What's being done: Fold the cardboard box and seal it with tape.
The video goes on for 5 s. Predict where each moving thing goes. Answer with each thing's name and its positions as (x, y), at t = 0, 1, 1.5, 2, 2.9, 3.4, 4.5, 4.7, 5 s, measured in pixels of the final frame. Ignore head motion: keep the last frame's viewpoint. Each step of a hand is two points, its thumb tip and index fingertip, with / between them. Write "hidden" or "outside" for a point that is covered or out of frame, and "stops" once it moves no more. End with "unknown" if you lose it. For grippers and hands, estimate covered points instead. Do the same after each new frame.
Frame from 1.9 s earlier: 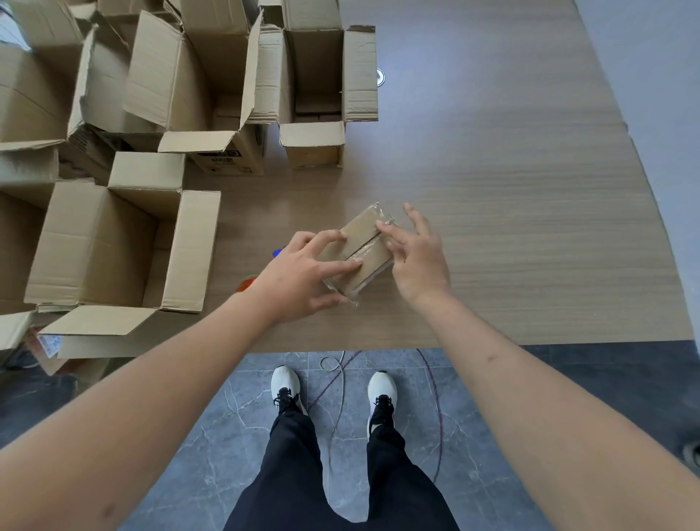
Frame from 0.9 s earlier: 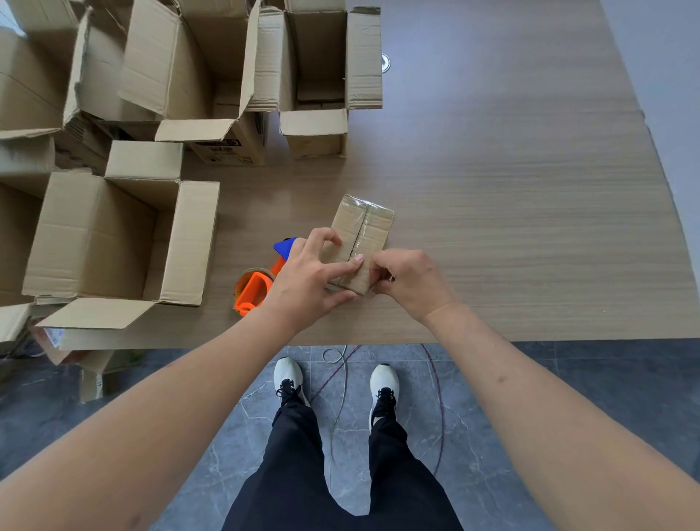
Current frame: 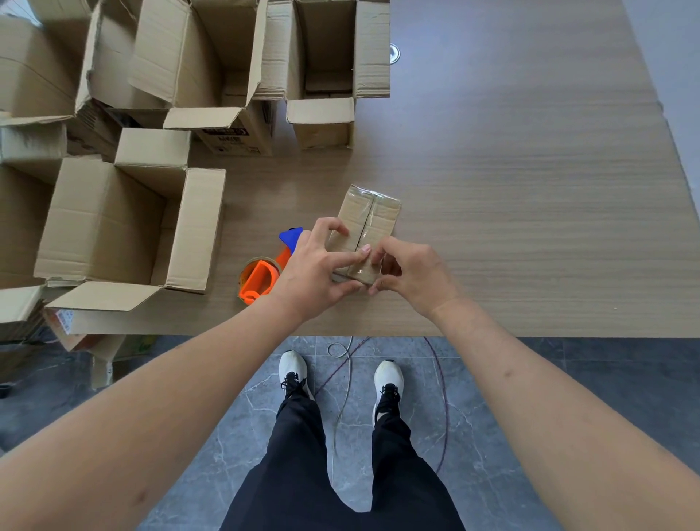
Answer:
small taped cardboard box: (365, 232) (360, 239) (365, 231) (371, 218) (561, 127) outside (632, 4) (612, 15) (590, 23)
left hand: (359, 287)/(366, 251) (352, 295)/(358, 269) (298, 270)/(324, 238) (292, 237)/(302, 192) (476, 105)/outside outside outside outside outside
right hand: (368, 294)/(377, 265) (380, 285)/(390, 258) (341, 288)/(373, 216) (320, 238)/(353, 184) (549, 167)/outside outside outside outside outside

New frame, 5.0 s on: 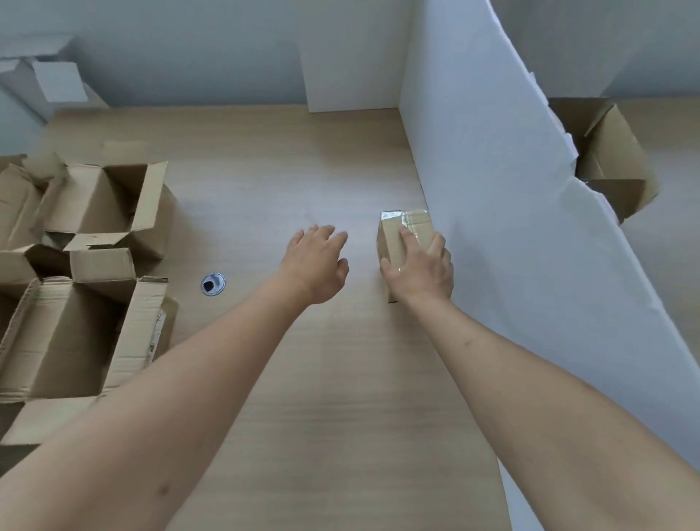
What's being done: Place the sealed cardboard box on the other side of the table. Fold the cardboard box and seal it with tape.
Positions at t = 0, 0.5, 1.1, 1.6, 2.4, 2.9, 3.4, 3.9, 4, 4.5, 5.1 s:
left hand: (342, 258)/(340, 235) (350, 263)/(350, 243) (335, 268)/(335, 248) (275, 320)/(273, 287) outside outside outside outside outside outside outside
right hand: (386, 260)/(405, 228) (391, 261)/(410, 229) (387, 255)/(402, 232) (311, 306)/(324, 274) outside outside outside outside outside outside outside

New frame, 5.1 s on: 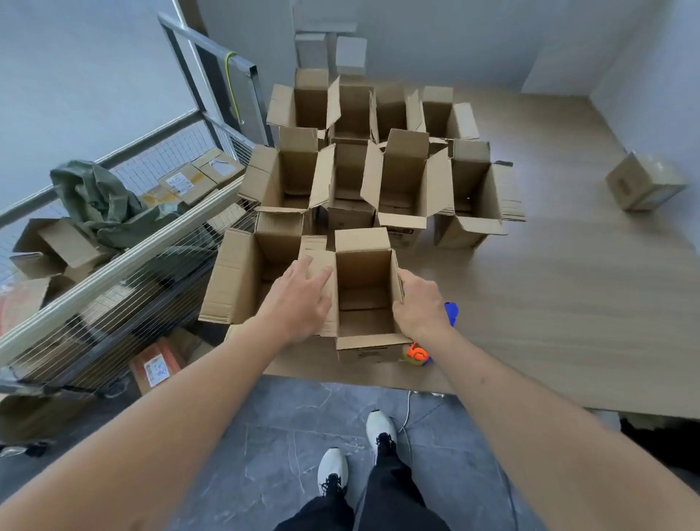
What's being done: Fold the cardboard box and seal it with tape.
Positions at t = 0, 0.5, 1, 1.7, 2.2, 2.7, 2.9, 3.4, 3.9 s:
medium printed cardboard box: (361, 293) (425, 309) (537, 327) (533, 321) (531, 312) (537, 316) (540, 315) (535, 309) (535, 309)
left hand: (326, 291)/(326, 265) (389, 295)/(387, 271) (518, 328)/(492, 304) (525, 330)/(504, 292) (502, 302)/(479, 286) (509, 312)/(499, 304) (511, 314)/(509, 299) (509, 315)/(518, 244) (557, 307)/(521, 296)
right hand: (407, 301)/(396, 274) (479, 323)/(472, 284) (590, 355)/(586, 322) (553, 346)/(567, 342) (567, 330)/(612, 337) (568, 323)/(593, 333) (577, 324)/(619, 321) (567, 329)/(571, 309) (578, 300)/(571, 319)

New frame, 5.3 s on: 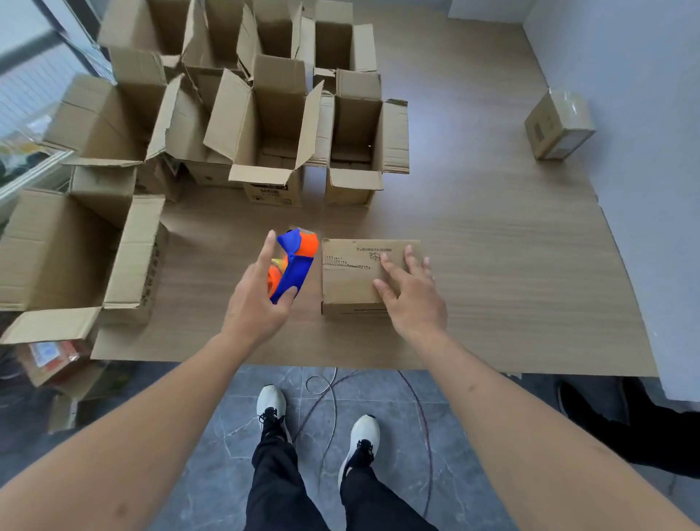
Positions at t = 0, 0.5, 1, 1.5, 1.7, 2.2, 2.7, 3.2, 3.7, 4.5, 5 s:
medium printed cardboard box: (370, 277) (327, 281) (330, 281) (330, 281) (330, 281) (330, 281) (330, 281) (332, 278) (328, 275) (322, 278) (326, 282)
blue and orange tape dispenser: (290, 264) (311, 271) (324, 277) (327, 277) (331, 274) (339, 277) (341, 272) (335, 264) (307, 257) (215, 257) (189, 274)
left hand: (291, 292)/(269, 234) (275, 290)/(297, 214) (282, 289)/(321, 220) (323, 291)/(326, 225) (328, 289)/(325, 223) (323, 289)/(326, 222) (323, 290)/(325, 222) (324, 291)/(325, 225) (317, 285)/(338, 246) (262, 262)/(283, 239) (240, 276)/(265, 259)
right hand: (378, 279)/(383, 254) (360, 295)/(360, 259) (373, 272)/(366, 253) (352, 270)/(344, 266) (351, 267)/(347, 266) (401, 277)/(397, 281) (391, 270)/(388, 275) (376, 271)/(389, 254) (369, 267)/(377, 243) (348, 267)/(352, 237) (338, 264)/(354, 235)

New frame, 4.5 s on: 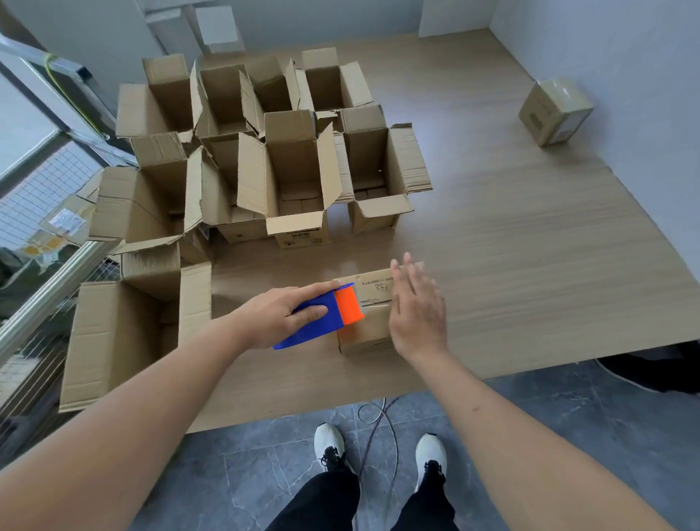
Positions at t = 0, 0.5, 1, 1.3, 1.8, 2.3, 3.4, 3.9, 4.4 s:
medium printed cardboard box: (381, 308) (385, 312) (383, 314) (393, 309) (366, 293) stops
blue and orange tape dispenser: (319, 316) (303, 339) (293, 360) (307, 361) (293, 367) (302, 353) (335, 358) (303, 368) (310, 358)
left hand: (323, 306)/(339, 279) (307, 324)/(324, 302) (299, 341)/(315, 322) (313, 335)/(324, 323) (295, 371)/(298, 324) (295, 366)/(310, 317) (325, 365)/(345, 318) (301, 361)/(319, 325) (313, 348)/(328, 314)
right hand: (403, 292)/(399, 261) (392, 291)/(399, 259) (387, 294)/(395, 261) (373, 312)/(391, 276) (367, 349)/(345, 278) (336, 326)/(323, 323) (367, 326)/(362, 323) (412, 321)/(411, 315) (408, 318)/(412, 308)

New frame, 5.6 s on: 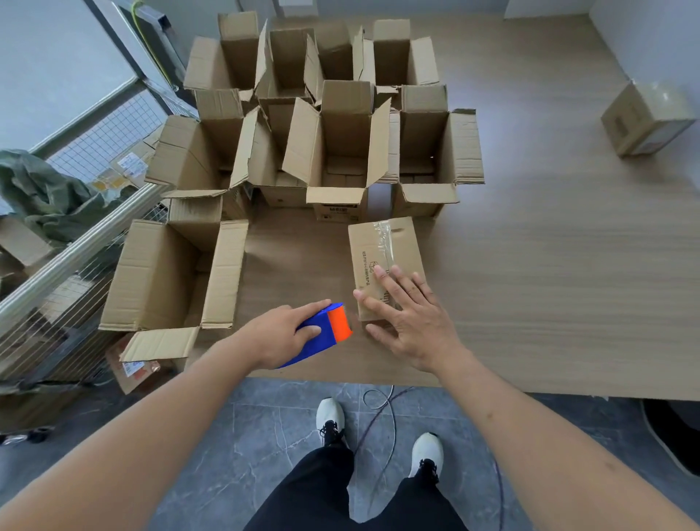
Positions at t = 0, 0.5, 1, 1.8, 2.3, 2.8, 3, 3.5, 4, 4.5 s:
medium printed cardboard box: (387, 269) (389, 272) (391, 285) (379, 270) (378, 273) (378, 273) (378, 273) (378, 273) (378, 273) (377, 262)
blue and orange tape dispenser: (316, 334) (314, 325) (311, 316) (320, 313) (333, 319) (339, 337) (308, 338) (308, 325) (319, 319) (320, 334)
left hand: (316, 322)/(330, 296) (322, 309)/(323, 286) (296, 338)/(323, 292) (307, 336)/(321, 280) (318, 341)/(332, 289) (326, 334)/(357, 303) (299, 330)/(329, 303) (305, 314)/(330, 288) (316, 305)/(347, 285) (310, 330)/(334, 302)
right hand: (370, 323)/(362, 290) (371, 329)/(371, 287) (372, 294)/(381, 274) (409, 323)/(366, 279) (371, 313)/(362, 301) (388, 319)/(384, 321) (428, 313)/(427, 317) (418, 307)/(416, 308) (420, 291)/(423, 259) (387, 310)/(368, 281)

